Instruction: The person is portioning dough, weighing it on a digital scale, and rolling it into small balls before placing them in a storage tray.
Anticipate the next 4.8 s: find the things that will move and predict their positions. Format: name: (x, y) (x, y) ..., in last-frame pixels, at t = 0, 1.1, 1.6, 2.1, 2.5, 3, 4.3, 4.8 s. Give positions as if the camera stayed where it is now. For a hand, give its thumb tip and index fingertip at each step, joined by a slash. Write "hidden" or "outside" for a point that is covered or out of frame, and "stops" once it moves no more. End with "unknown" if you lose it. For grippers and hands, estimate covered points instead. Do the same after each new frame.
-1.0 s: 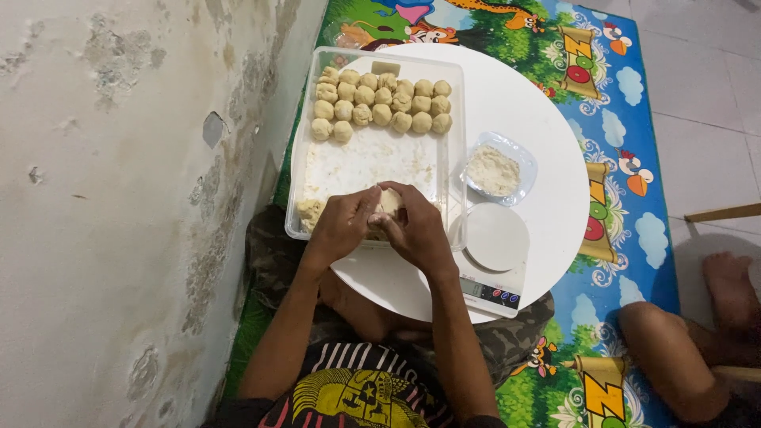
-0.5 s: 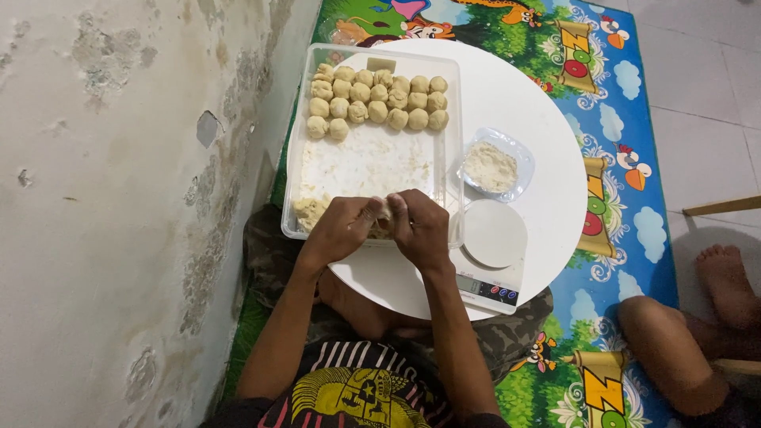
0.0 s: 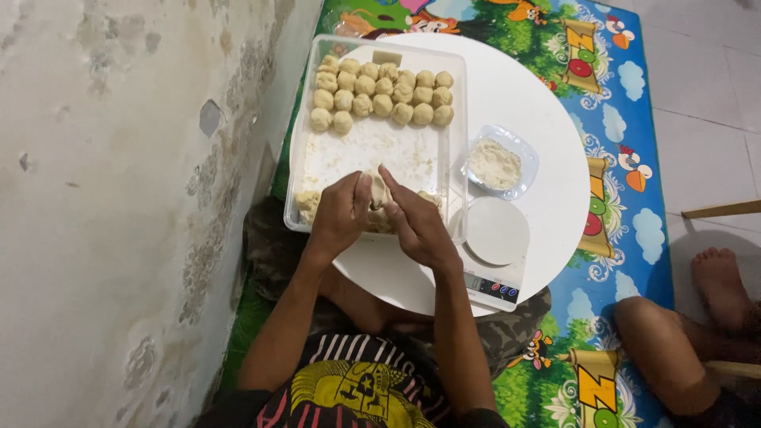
small dough ball: (377, 193) (401, 198) (394, 200) (408, 195) (400, 202) hidden (360, 195) (370, 205)
left hand: (364, 173)/(370, 199) (399, 205)/(391, 199) (398, 200)/(408, 168) (380, 218)/(407, 165) (390, 210)/(411, 187) (407, 188)/(419, 173) (353, 162)/(363, 187) (345, 171)/(379, 176)
right hand: (392, 204)/(381, 169) (411, 186)/(406, 202) (402, 199)/(384, 209) (399, 186)/(400, 205) (413, 197)/(388, 220) (441, 152)/(399, 142) (405, 231)/(414, 178) (362, 239)/(370, 190)

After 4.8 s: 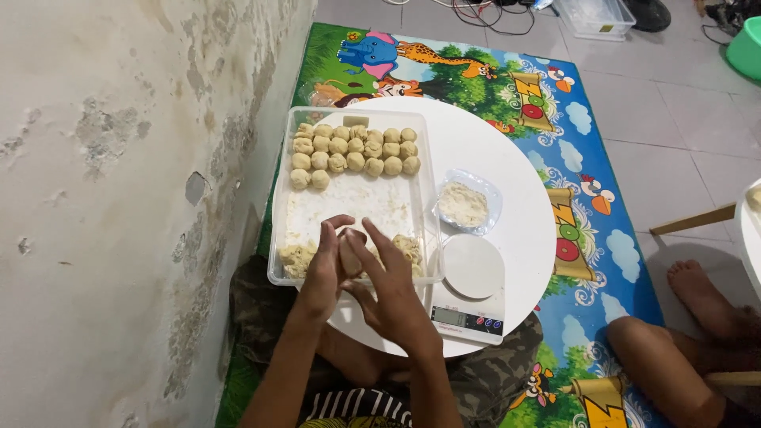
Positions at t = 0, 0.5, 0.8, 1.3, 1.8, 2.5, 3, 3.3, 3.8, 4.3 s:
small dough ball: (351, 252) (353, 244) (356, 245) (352, 247) (370, 248) (367, 244) (362, 247) (361, 244) (355, 237) (349, 231)
left hand: (324, 223)/(357, 224) (367, 254)/(354, 223) (362, 248)/(371, 227) (346, 234)/(365, 247) (350, 230)/(385, 218) (354, 216)/(389, 223) (355, 213)/(383, 218) (316, 215)/(387, 234) (325, 203)/(334, 247) (331, 212)/(357, 197)
right hand: (347, 285)/(348, 238) (365, 255)/(358, 239) (369, 252)/(367, 239) (368, 271)/(358, 246) (383, 241)/(365, 220) (352, 250)/(354, 220) (359, 243)/(355, 223) (352, 250)/(352, 233) (385, 255)/(360, 213) (354, 255)/(362, 205)

